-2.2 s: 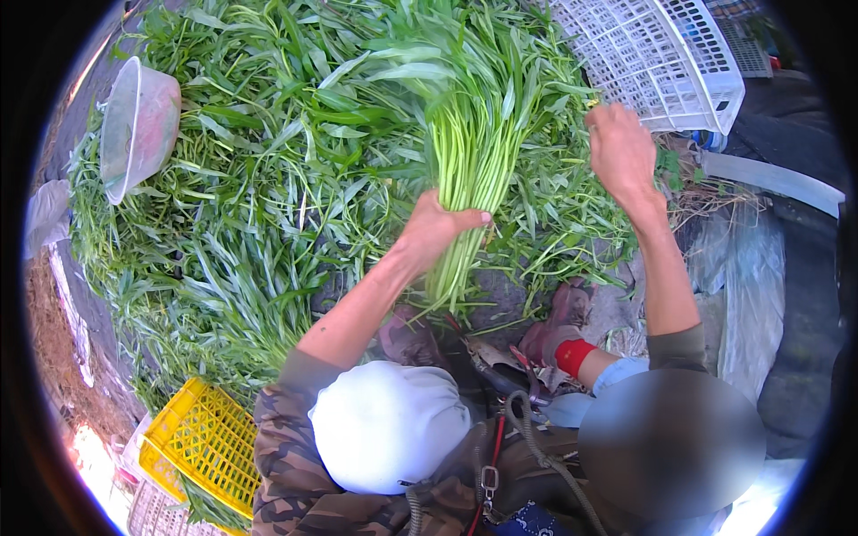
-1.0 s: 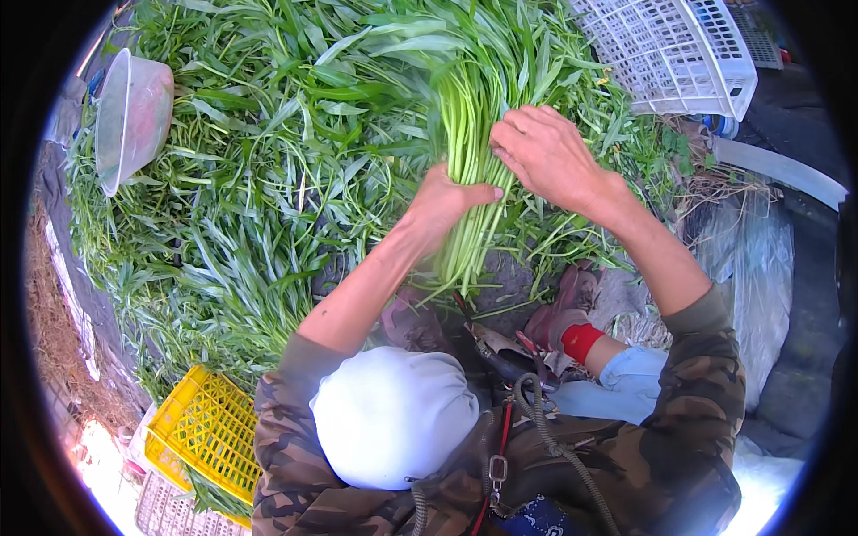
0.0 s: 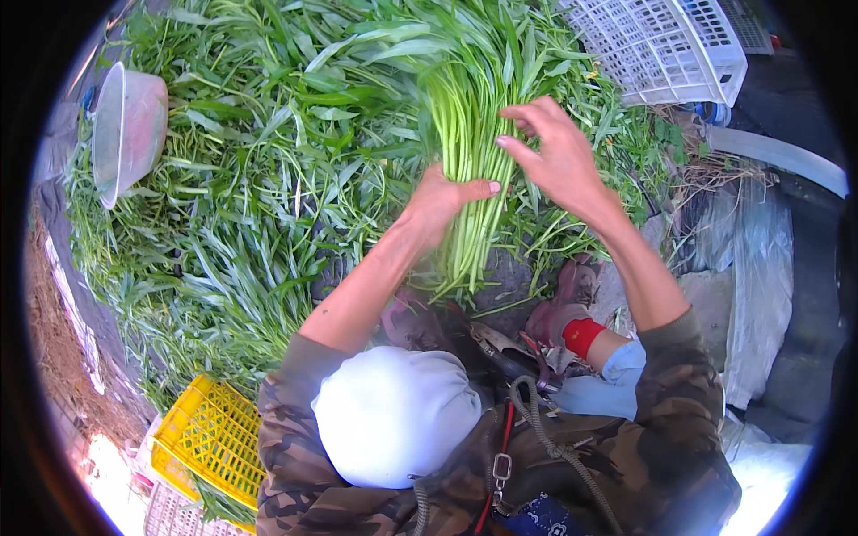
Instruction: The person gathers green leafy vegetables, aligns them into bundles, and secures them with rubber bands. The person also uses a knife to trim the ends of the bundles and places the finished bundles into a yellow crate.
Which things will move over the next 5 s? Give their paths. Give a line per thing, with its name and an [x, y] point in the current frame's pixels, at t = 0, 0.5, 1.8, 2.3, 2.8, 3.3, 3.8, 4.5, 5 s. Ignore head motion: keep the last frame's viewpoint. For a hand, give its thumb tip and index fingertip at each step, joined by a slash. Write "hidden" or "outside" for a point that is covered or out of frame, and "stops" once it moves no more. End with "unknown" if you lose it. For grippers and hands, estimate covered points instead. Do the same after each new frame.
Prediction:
bunch of water spinach: [475, 127] [475, 126] [483, 118] [342, 143] hidden [491, 82] [494, 95] [501, 77] [483, 81]
left hand: [496, 189]/[493, 166] [496, 189]/[490, 168] [462, 228]/[458, 187] [330, 237]/[329, 183] unknown
right hand: [510, 141]/[513, 124] [549, 129]/[558, 117] [508, 94]/[492, 96] [530, 127]/[488, 135] [494, 161]/[481, 159] [517, 121]/[483, 133] [524, 107]/[482, 124] [550, 135]/[531, 138] [480, 116]/[468, 119]

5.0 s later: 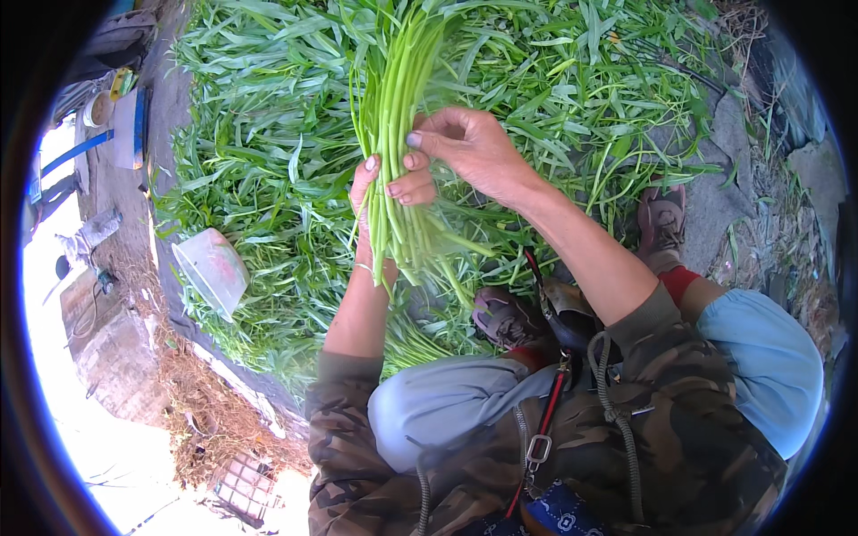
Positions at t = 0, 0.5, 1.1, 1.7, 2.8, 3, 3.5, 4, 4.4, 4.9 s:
bunch of water spinach: [393, 107] [393, 112] [443, 119] [449, 121] [445, 119] [444, 120] [443, 109] [240, 206] [235, 336] [281, 349]
left hand: [362, 156]/[406, 130] [363, 156]/[422, 113] [468, 171]/[484, 149] [489, 171]/[495, 159] [494, 173]/[491, 164] [490, 174]/[489, 163] [478, 177]/[474, 162] [217, 247]/[198, 219] [206, 353]/[188, 330] [260, 378]/[242, 351]
right hand: [415, 137]/[416, 141] [533, 70]/[506, 80] [443, 112]/[450, 131] [468, 148]/[476, 134] [484, 112]/[490, 117] [461, 126]/[460, 111] [645, 74]/[625, 79] [343, 248]/[329, 253] [264, 322]/[250, 323] [317, 343]/[306, 344]

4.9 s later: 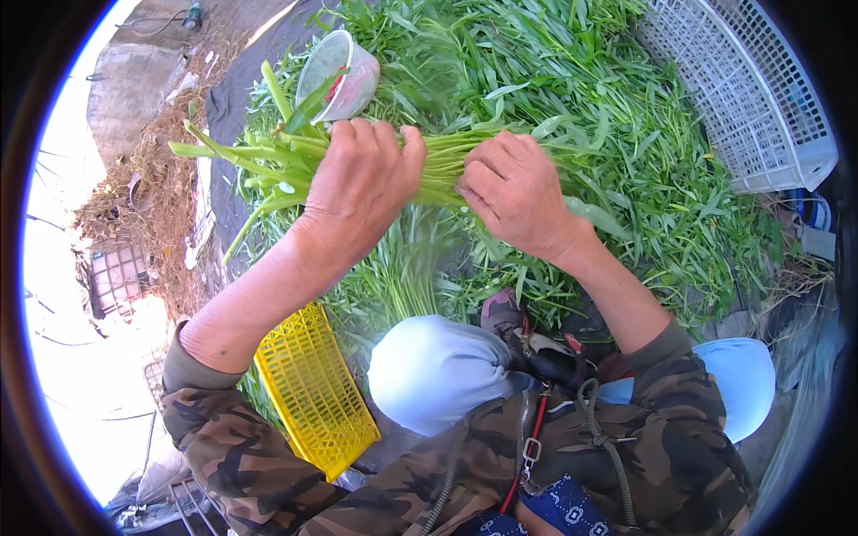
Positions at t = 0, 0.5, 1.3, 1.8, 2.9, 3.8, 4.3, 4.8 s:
bunch of water spinach: [436, 163] [443, 180] [453, 183] [459, 211] [396, 91] [537, 158] [548, 164] [549, 167]
bunch of water spinach: [409, 275] [409, 275] [409, 275] [409, 275] [409, 275] [409, 275] [409, 275] [350, 291]
left hand: [382, 163]/[400, 131] [387, 181]/[404, 148] [397, 188]/[424, 152] [398, 213]/[428, 175] [375, 159]/[386, 152] [569, 212]/[583, 217] [402, 305]/[383, 314] [439, 297]/[401, 306]
right hand: [467, 188]/[474, 179] [556, 97]/[554, 81] [582, 97]/[583, 96] [581, 113]/[576, 106] [464, 194]/[435, 209] [544, 184]/[538, 178] [547, 193]/[543, 183] [548, 199]/[549, 194]

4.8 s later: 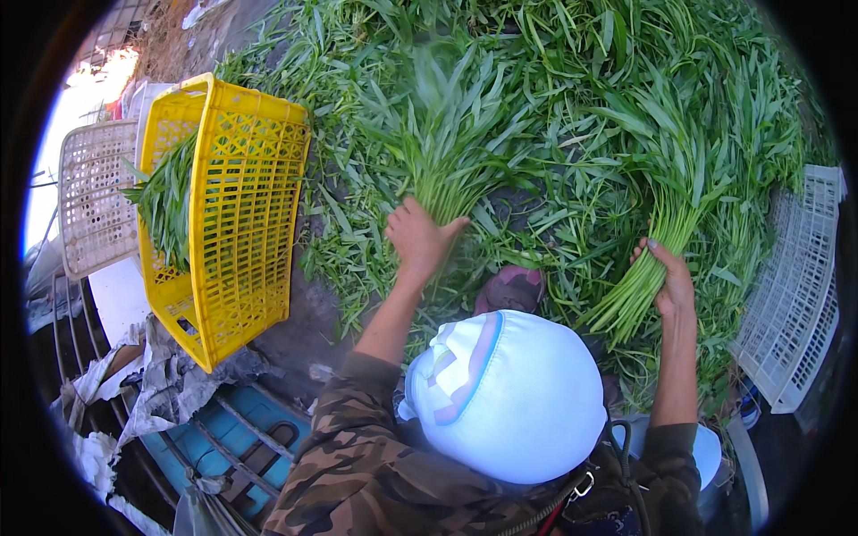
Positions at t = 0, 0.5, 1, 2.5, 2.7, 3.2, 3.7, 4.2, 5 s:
bunch of water spinach: [673, 217] [670, 221] [667, 221] [669, 229] [671, 215] [704, 228] [617, 148] [654, 93] [507, 145]
bunch of water spinach: [442, 185] [443, 183] [439, 176] [395, 151] [306, 95] [479, 158] [458, 170] [504, 160] [497, 171]
left hand: [461, 222]/[412, 202] [447, 223]/[420, 204] [441, 217]/[413, 201] [378, 177]/[378, 167] [343, 115]/[340, 106] [495, 176]/[497, 177] [470, 187]/[479, 181] [535, 185]/[510, 177] [517, 187]/[519, 182]
right hand: [652, 241]/[648, 232] [650, 241]/[646, 231] [647, 239]/[641, 237] [651, 240]/[647, 237] [649, 235]/[644, 232] [685, 250]/[682, 235] [602, 180]/[598, 168] [649, 135]/[638, 118] [510, 176]/[507, 179]

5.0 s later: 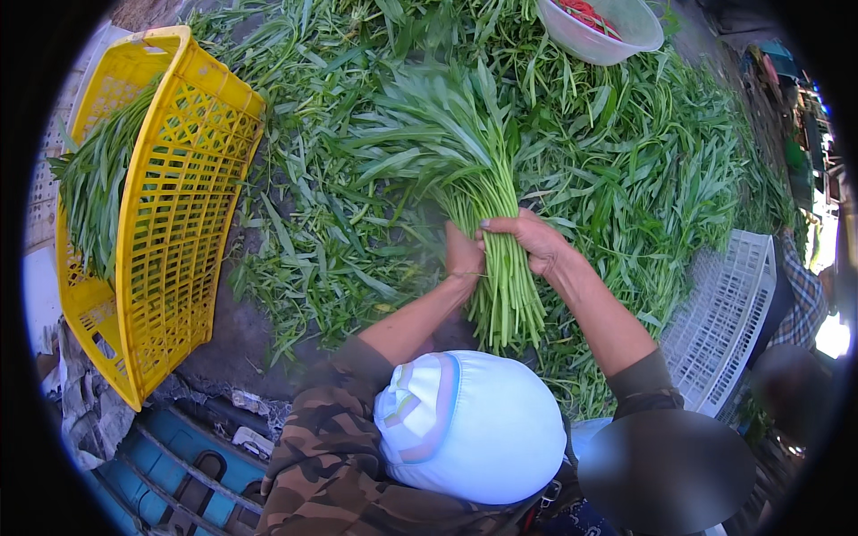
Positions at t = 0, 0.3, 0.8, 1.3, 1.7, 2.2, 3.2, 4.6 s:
bunch of water spinach: [485, 190] [486, 199] [490, 202] [492, 199] [509, 190] [500, 198] [507, 210] [525, 208]
left hand: [473, 226]/[474, 220] [478, 223]/[486, 232] [470, 220]/[486, 224] [472, 223]/[498, 221] [532, 247]/[528, 223] [533, 245]/[529, 238] [527, 225]/[529, 230] [510, 250]/[516, 240]
right hand: [484, 223]/[478, 223] [480, 227]/[475, 228] [479, 232]/[481, 214] [489, 226]/[507, 208] [536, 219]/[521, 198] [509, 246]/[529, 209] [514, 286]/[520, 229] [536, 268]/[521, 223]

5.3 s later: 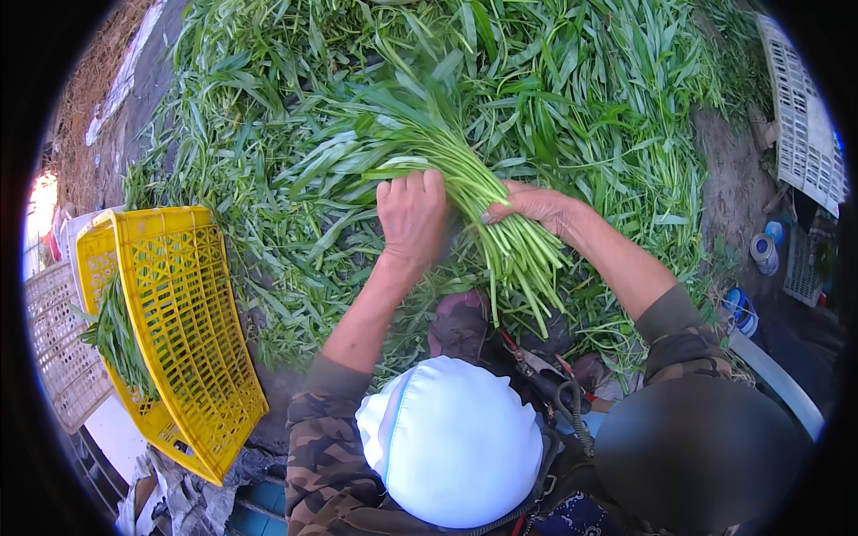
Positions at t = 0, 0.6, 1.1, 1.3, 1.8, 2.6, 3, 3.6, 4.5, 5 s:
bunch of water spinach: [449, 163] [448, 169] [450, 171] [454, 171] [460, 174] [439, 219] [441, 205] [382, 171] [375, 201] [390, 212]
left hand: [441, 203]/[429, 188] [444, 194]/[470, 165] [449, 201]/[497, 186] [445, 220]/[500, 188] [464, 184]/[512, 162] [426, 228]/[447, 184] [438, 204]/[444, 178] [403, 179]/[417, 153] [394, 199]/[398, 181] [415, 205]/[420, 191]
right hand: [485, 219]/[468, 198] [485, 217]/[468, 200] [484, 217]/[466, 198] [482, 217]/[465, 204] [487, 223]/[473, 210] [482, 232]/[463, 204] [584, 138]/[586, 116] [508, 248]/[508, 240] [504, 194]/[510, 185] [468, 139]/[477, 142]

